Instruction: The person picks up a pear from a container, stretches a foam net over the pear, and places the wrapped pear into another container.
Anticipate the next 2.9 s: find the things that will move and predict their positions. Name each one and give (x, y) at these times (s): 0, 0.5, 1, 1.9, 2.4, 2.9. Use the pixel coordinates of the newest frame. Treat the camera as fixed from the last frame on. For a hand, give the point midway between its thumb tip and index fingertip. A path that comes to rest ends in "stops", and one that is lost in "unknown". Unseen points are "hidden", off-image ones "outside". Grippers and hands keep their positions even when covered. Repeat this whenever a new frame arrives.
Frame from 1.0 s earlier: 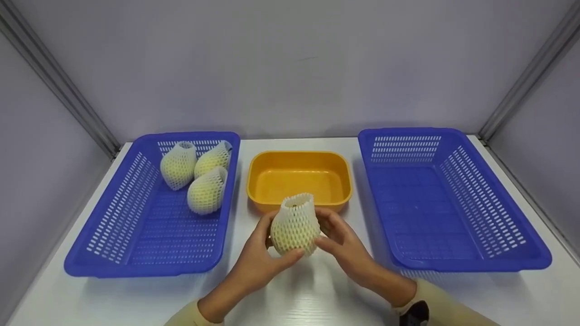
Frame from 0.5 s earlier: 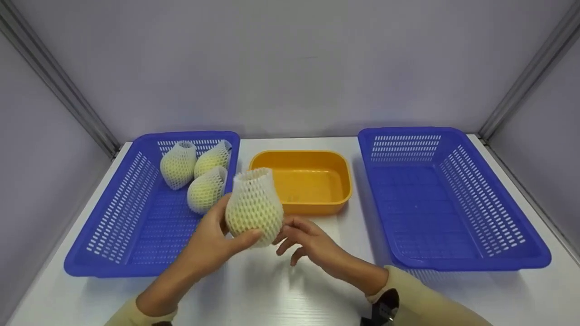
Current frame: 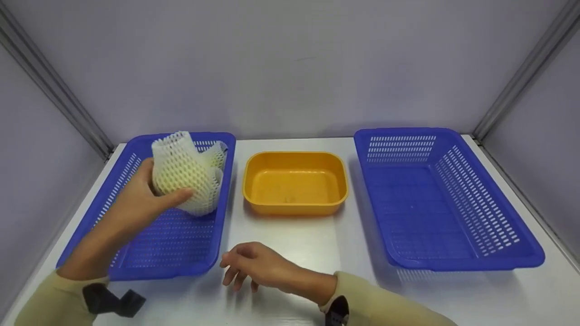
yellow pear wrapped in white foam net: (178, 169) (143, 162) (159, 180) (168, 190) (165, 194) hidden
left hand: (184, 171) (151, 167) (159, 184) (169, 191) (169, 192) unknown

